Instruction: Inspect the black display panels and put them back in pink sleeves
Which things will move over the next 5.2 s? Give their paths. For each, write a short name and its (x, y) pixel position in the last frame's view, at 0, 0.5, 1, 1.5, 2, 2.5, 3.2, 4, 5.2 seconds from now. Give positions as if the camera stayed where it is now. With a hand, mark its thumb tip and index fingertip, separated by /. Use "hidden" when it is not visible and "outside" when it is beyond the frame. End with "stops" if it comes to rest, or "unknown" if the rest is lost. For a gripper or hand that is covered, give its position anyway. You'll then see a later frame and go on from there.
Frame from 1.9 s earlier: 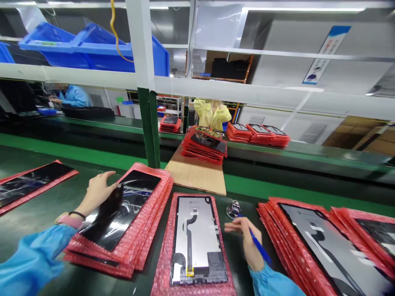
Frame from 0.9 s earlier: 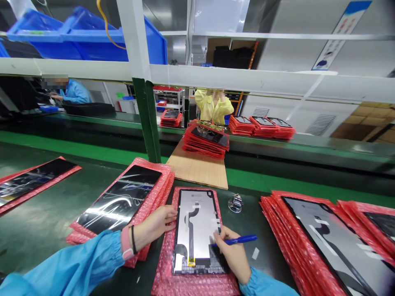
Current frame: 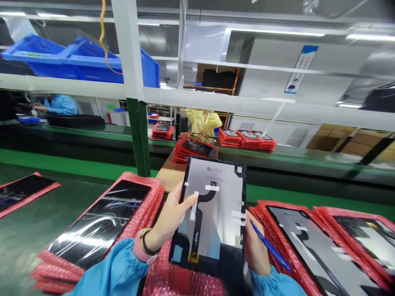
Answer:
black display panel: (211, 218) (209, 197) (204, 192) (203, 194) (203, 194) (203, 195) (203, 191) (203, 191) (225, 187)
blue pen: (269, 246) (278, 229) (266, 218) (269, 219) (270, 217) (273, 215) (270, 216) (268, 216) (268, 225)
left hand: (198, 194)/(198, 182) (194, 174)/(192, 161) (191, 170)/(188, 159) (189, 171)/(188, 161) (190, 171)/(190, 161) (190, 171)/(190, 161) (190, 172)/(188, 159) (189, 171)/(189, 161) (214, 227)/(226, 237)
right hand: (243, 211)/(234, 210) (236, 192)/(234, 192) (227, 189)/(226, 187) (231, 189)/(227, 182) (232, 187)/(229, 187) (234, 187)/(232, 189) (231, 187)/(228, 187) (230, 189)/(228, 182) (249, 204)/(229, 196)

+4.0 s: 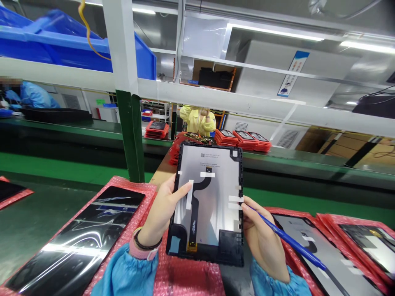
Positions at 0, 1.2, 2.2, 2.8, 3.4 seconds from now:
black display panel: (207, 204) (235, 200) (231, 208) (186, 177) (189, 179)
blue pen: (290, 240) (299, 259) (300, 265) (242, 240) (266, 245)
left hand: (193, 181)/(191, 167) (227, 257)/(245, 272) (174, 175)/(173, 175) (148, 205)/(151, 204) (138, 175)/(139, 175)
right hand: (240, 202)/(236, 193) (273, 229)/(241, 212) (283, 231)/(245, 217) (214, 221)/(252, 188) (234, 226)/(242, 187)

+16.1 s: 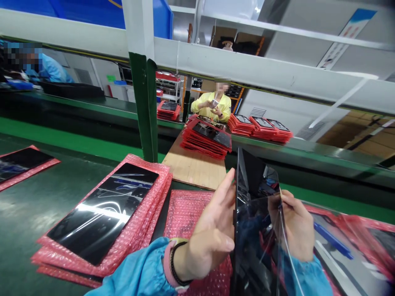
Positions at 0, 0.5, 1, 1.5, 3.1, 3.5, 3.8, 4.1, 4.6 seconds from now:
black display panel: (258, 226) (260, 225) (261, 225) (259, 225) (212, 207) (209, 207) (209, 204) (218, 202) (198, 194)
blue pen: (327, 236) (328, 235) (325, 233) (326, 234) hidden hidden (317, 145) (294, 185) (229, 221)
small white tape strip: hidden hidden hidden hidden hidden hidden hidden (225, 152) (189, 206)
left hand: (240, 250)/(236, 169) (249, 267)/(241, 171) (244, 269)/(239, 172) (242, 260)/(238, 168) (188, 176)/(193, 150) (191, 177)/(196, 150) (186, 174)/(189, 147) (192, 182)/(187, 145) (168, 188)/(183, 151)
right hand: (278, 195)/(287, 194) (280, 194)/(289, 195) (279, 193)/(286, 187) (278, 194)/(286, 185) unknown

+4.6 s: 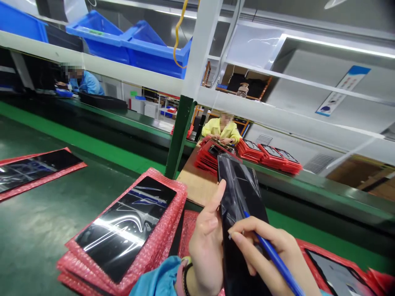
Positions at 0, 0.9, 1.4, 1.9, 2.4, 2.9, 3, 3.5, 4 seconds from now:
black display panel: (246, 226) (237, 224) (243, 225) (257, 242) (243, 232) (248, 230) (248, 230) (247, 228) (233, 222)
blue pen: (273, 257) (262, 259) (264, 263) outside outside outside outside outside outside
small white tape strip: (230, 235) (223, 240) (223, 238) (214, 226) hidden hidden hidden hidden hidden
left hand: (218, 215)/(226, 183) (214, 221)/(223, 181) (218, 225)/(222, 182) (228, 215)/(222, 175) (213, 193)/(214, 168) (215, 190)/(218, 169) (217, 191)/(219, 169) (219, 194)/(218, 168) (217, 193)/(214, 166)
right hand: (231, 234)/(229, 247) (225, 242)/(219, 244) (229, 235)/(227, 205) (344, 238)/(357, 216) (316, 269)/(284, 223) outside/(286, 220) outside/(284, 221) (293, 281)/(286, 226) (317, 252)/(293, 222)

